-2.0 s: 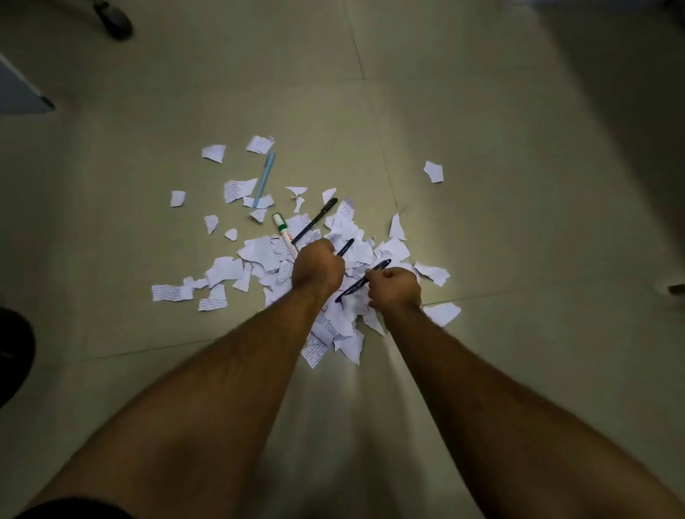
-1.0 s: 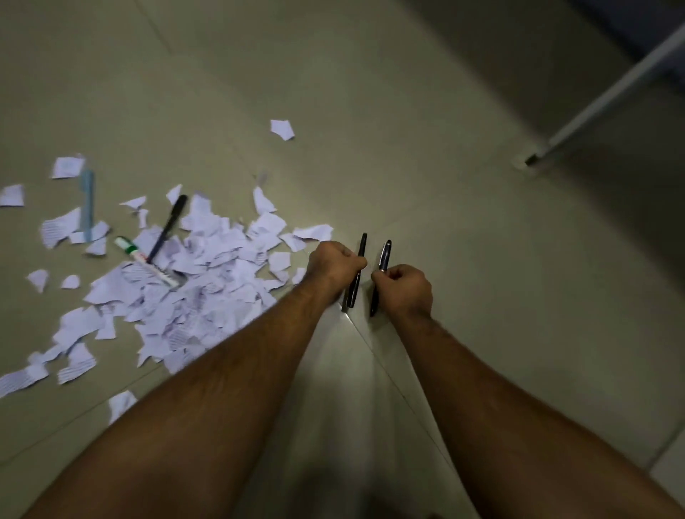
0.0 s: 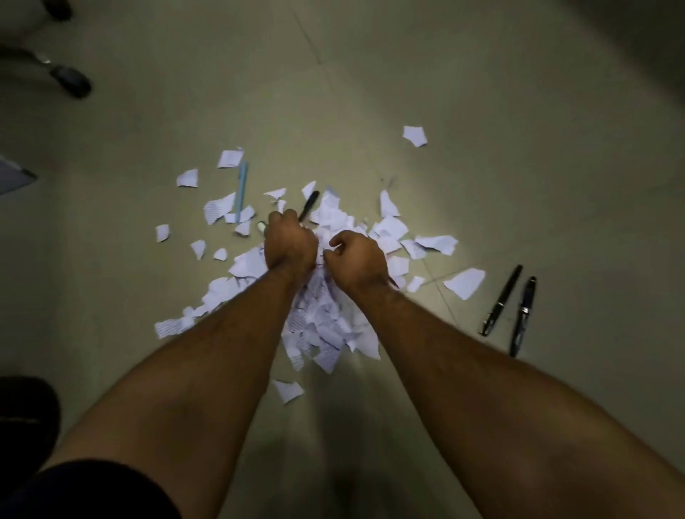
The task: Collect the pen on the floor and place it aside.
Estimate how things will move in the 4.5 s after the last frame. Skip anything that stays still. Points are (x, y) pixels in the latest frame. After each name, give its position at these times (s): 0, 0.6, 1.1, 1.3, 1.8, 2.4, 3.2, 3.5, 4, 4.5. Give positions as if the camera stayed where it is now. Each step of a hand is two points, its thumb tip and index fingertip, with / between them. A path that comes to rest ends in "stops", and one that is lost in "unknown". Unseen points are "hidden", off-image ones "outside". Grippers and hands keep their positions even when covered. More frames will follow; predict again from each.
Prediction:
slim black pen: (305, 211) (258, 213) (251, 237) (279, 239) (424, 236) (512, 294) (515, 300) stops
white marker with green band: (263, 229) (288, 255) (285, 241) (312, 228) (450, 226) (546, 308) (543, 302) stops
light blue pen: (241, 192) (241, 192) (241, 192) (241, 192) (241, 192) (241, 192) (241, 192) (241, 192) (240, 186) (249, 176)
left hand: (300, 230)/(292, 221) (260, 230)/(259, 231) (267, 250)/(262, 248) (290, 242)/(287, 248) (426, 258)/(425, 265) (522, 313)/(507, 301) (403, 261)/(401, 270) (286, 230)/(285, 235) (250, 201)/(237, 203) (249, 191)/(243, 194)
right hand: (326, 251)/(330, 245) (277, 263)/(288, 248) (289, 257)/(296, 267) (316, 250)/(320, 257) (437, 257)/(441, 265) (541, 332)/(543, 338) (414, 268)/(410, 261) (323, 241)/(327, 224) (297, 245)/(315, 220) (297, 243)/(315, 218)

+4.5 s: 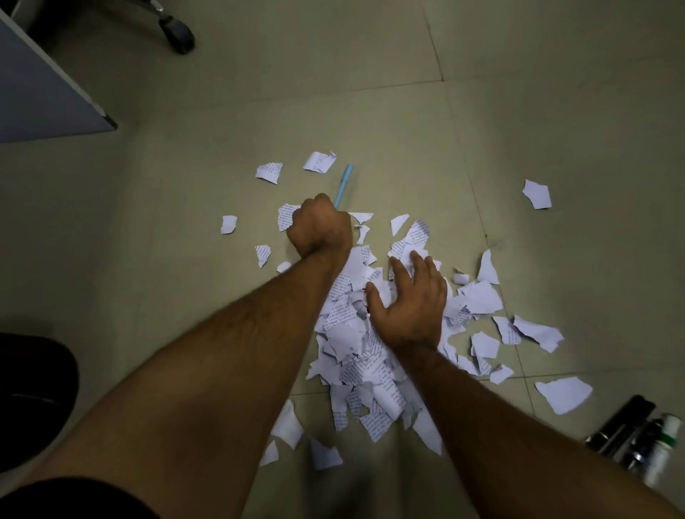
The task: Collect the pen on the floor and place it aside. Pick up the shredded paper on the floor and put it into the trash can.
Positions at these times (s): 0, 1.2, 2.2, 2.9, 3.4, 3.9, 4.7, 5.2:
light blue pen: (340, 194) (633, 422) hidden hidden hidden (640, 430) stops
trash can with black liner: (32, 396) hidden outside outside (12, 326) outside stops
bunch of torn paper scraps: (364, 332) (364, 332) (364, 332) (364, 332) (364, 332) (364, 332) (378, 351) (367, 349)
left hand: (334, 209)/(325, 209) (605, 414)/(587, 418) outside outside outside (244, 384)/(248, 395) (382, 393)/(370, 348) (318, 356)/(327, 346)
right hand: (372, 282)/(397, 257) (640, 440)/(638, 425) outside outside (33, 393)/(5, 404) (265, 366)/(260, 376) (385, 378)/(382, 345) (399, 347)/(395, 325)

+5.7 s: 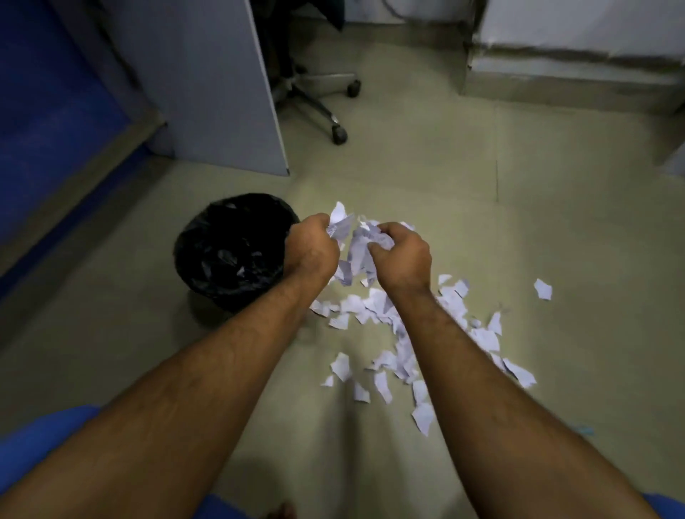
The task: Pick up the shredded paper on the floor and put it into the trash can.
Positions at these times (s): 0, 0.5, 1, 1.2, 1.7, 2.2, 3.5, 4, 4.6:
bunch of torn paper scraps: (355, 242) (240, 224) (247, 265) (247, 265) (247, 265) (247, 265) (247, 265) (247, 265) hidden
bunch of torn paper scraps: hidden hidden hidden (422, 312) (421, 322) (419, 322) (373, 250) (249, 214) (266, 257)
left hand: (322, 240)/(324, 243) (228, 200)/(227, 228) (267, 229)/(278, 224) (311, 228)/(319, 220) (415, 337)/(404, 297) (409, 359)/(414, 324) (341, 254)/(347, 257) (220, 216)/(227, 216) (253, 216)/(264, 210)
right hand: (375, 237)/(373, 234) (244, 219)/(244, 213) (294, 215)/(287, 212) (341, 221)/(339, 218) (427, 332)/(444, 312) (409, 343)/(431, 317) (384, 259)/(377, 255) (259, 220)/(256, 220) (283, 212)/(277, 203)

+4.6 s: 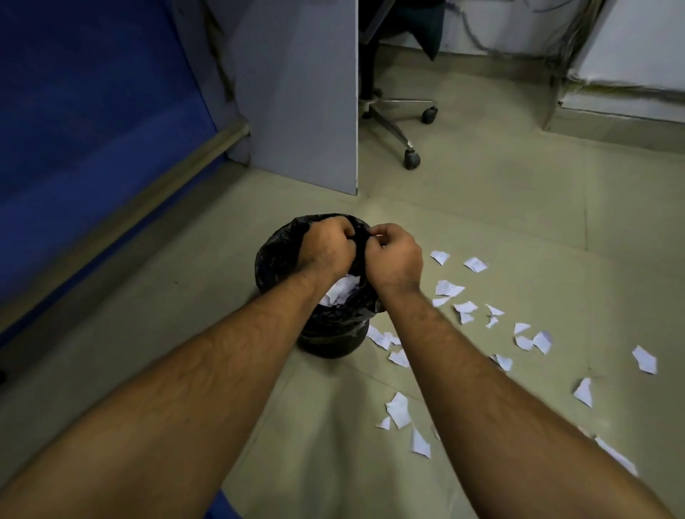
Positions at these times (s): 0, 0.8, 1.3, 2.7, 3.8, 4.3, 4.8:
bunch of torn paper scraps: hidden (476, 443) (490, 419) (464, 382) (453, 370) (461, 371) (450, 369)
left hand: (345, 240)/(355, 235) (486, 468)/(479, 434) (495, 462)/(497, 447) (457, 415)/(451, 393) (435, 371)/(417, 347) (438, 338)/(431, 322) (424, 295)/(399, 281)
right hand: (377, 240)/(371, 230) (496, 453)/(504, 434) (527, 452)/(523, 432) (502, 423)/(512, 406) (471, 396)/(506, 389) (478, 377)/(518, 372) (464, 364)/(501, 352)

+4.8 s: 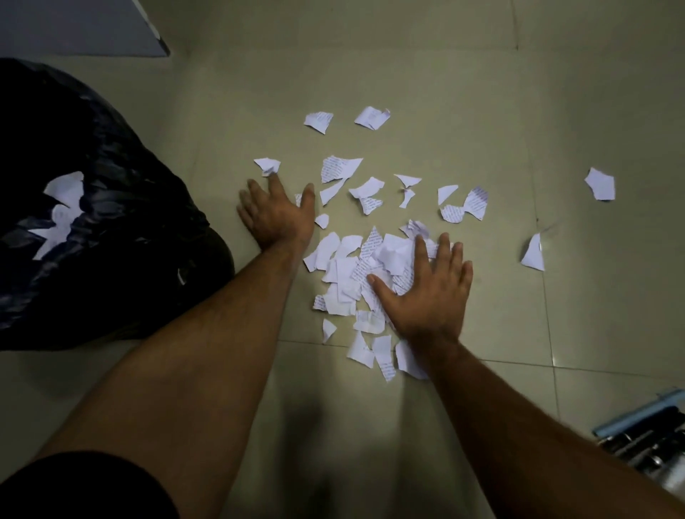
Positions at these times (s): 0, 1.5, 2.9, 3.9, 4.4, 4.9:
bunch of torn paper scraps: (366, 276) (366, 276) (366, 276) (366, 276) (382, 265) (391, 276)
left hand: (307, 189)/(269, 178) (435, 185)/(429, 164) (604, 222)/(602, 205) (525, 215)/(502, 182) (495, 305)/(491, 260) (404, 285)/(358, 248)
right hand: (378, 274)/(426, 237) (379, 273)/(435, 241) (536, 270)/(604, 261) (536, 273)/(603, 267) (542, 279)/(596, 265) (446, 287)/(459, 254)

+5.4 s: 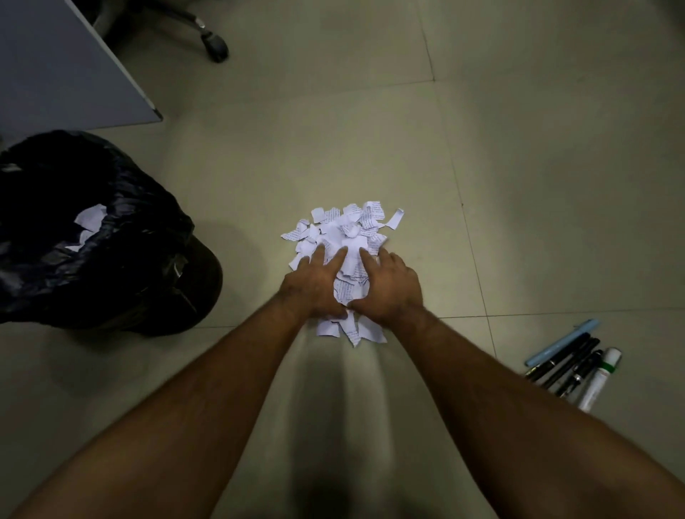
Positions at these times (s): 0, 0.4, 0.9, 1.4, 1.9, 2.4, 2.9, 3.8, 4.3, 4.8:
bunch of torn paper scraps: (350, 276) (351, 285) (351, 262) (300, 167) (1, 174) (80, 236) stops
bunch of torn paper scraps: hidden hidden hidden (282, 234) (282, 234) (282, 234) (282, 234) (348, 284) (351, 289) (288, 184)
left hand: (345, 317)/(341, 248) (349, 289)/(345, 284) (317, 265)/(320, 268) (241, 188)/(259, 184) outside outside/(21, 167) (258, 195)/(272, 178) (350, 334)/(348, 257) (341, 291)/(337, 284) (274, 196)/(268, 212)
right hand: (346, 300)/(365, 252) (363, 286)/(358, 280) (376, 266)/(377, 268) (330, 186)/(328, 199) (51, 166)/(47, 166) (40, 148)/(29, 131) (301, 175)/(292, 164) (352, 324)/(357, 255) (358, 289)/(362, 288) (330, 206)/(331, 218)

